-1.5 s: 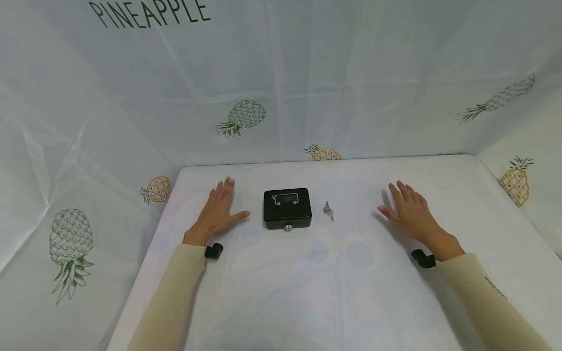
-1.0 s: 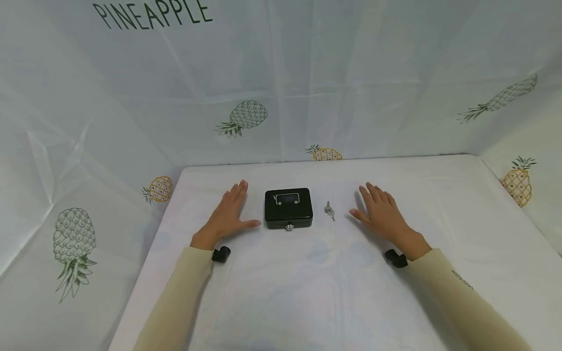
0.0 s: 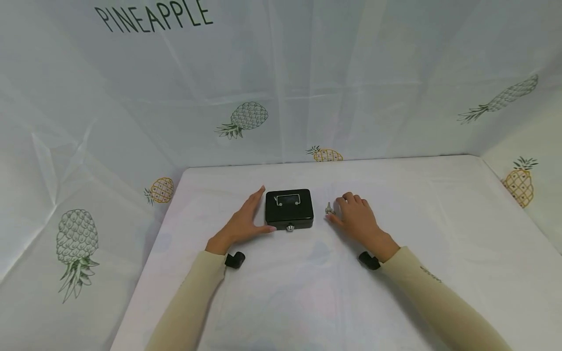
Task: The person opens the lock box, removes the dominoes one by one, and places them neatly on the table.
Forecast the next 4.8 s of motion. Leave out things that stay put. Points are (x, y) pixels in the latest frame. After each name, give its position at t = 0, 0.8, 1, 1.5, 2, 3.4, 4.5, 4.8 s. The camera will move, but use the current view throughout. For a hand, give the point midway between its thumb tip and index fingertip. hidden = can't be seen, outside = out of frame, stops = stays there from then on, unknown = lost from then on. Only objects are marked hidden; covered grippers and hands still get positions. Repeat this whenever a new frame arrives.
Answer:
small silver keys on a ring: (329, 210) (329, 207) (328, 207) (327, 210) (322, 215) (290, 222) (290, 234) (289, 236)
right hand: (337, 211) (334, 213) (334, 213) (333, 214) (326, 220) (294, 229) (288, 233) (290, 234)

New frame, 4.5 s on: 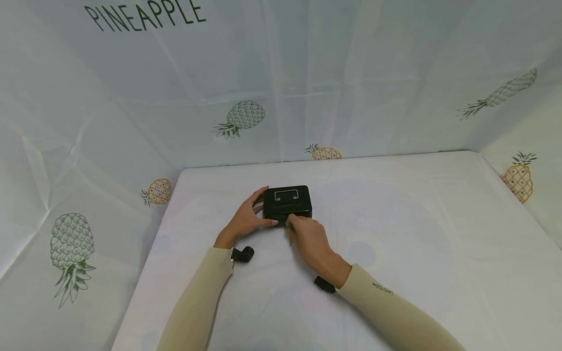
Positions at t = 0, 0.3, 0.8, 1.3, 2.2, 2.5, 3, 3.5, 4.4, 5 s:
left hand: (272, 206) (273, 206) (273, 208) (273, 209) (273, 206) (272, 203) (269, 197) (266, 190) (265, 183) (264, 181)
right hand: (287, 233) (289, 234) (292, 238) (302, 227) (304, 210) (304, 205) (304, 198) (304, 188) (309, 178) (309, 174)

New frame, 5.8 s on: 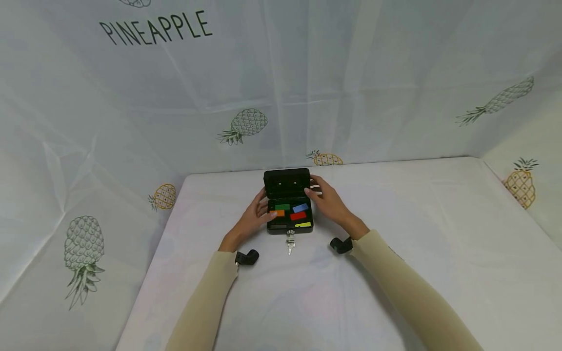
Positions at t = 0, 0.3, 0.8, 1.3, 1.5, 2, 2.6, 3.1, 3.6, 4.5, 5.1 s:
brown domino: (278, 226) (278, 226) (278, 226) (278, 226) (278, 226) (278, 226) (277, 226) (278, 226) (278, 225) (289, 213) (316, 202)
left hand: (271, 200) (273, 211) stops
right hand: (309, 183) (310, 187) (295, 210) (284, 221) (283, 222) (282, 225) (282, 225) (282, 227) (283, 226) (292, 215) (322, 205)

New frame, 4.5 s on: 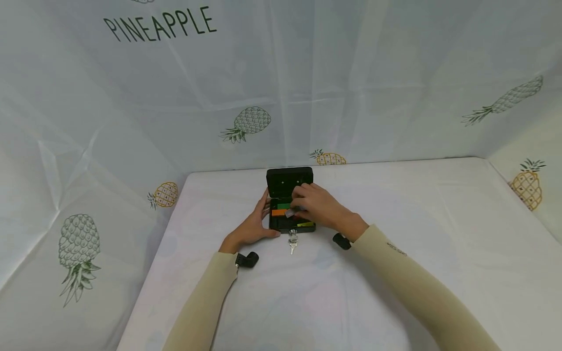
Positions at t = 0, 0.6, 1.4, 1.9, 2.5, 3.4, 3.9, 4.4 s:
brown domino: (292, 213) (320, 202) (340, 201) (343, 203) stops
right hand: (295, 214) (325, 205) (348, 204) (349, 206) (319, 208) (286, 213) stops

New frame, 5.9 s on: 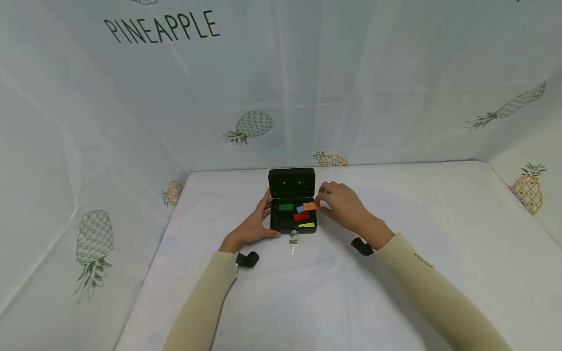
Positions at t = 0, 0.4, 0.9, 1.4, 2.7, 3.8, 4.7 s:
orange domino: (311, 206) (338, 203) (362, 206) (367, 207) stops
right hand: (321, 210) (350, 207) (376, 210) (380, 210) (309, 215) (287, 217) (287, 218)

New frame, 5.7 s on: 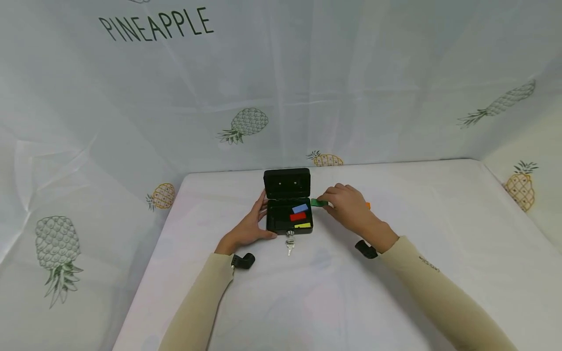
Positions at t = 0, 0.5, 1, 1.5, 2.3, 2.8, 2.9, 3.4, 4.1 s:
green domino: (319, 203) (338, 207) (340, 211) stops
right hand: (324, 207) (344, 211) (346, 212) (331, 213) (302, 223) (300, 225) stops

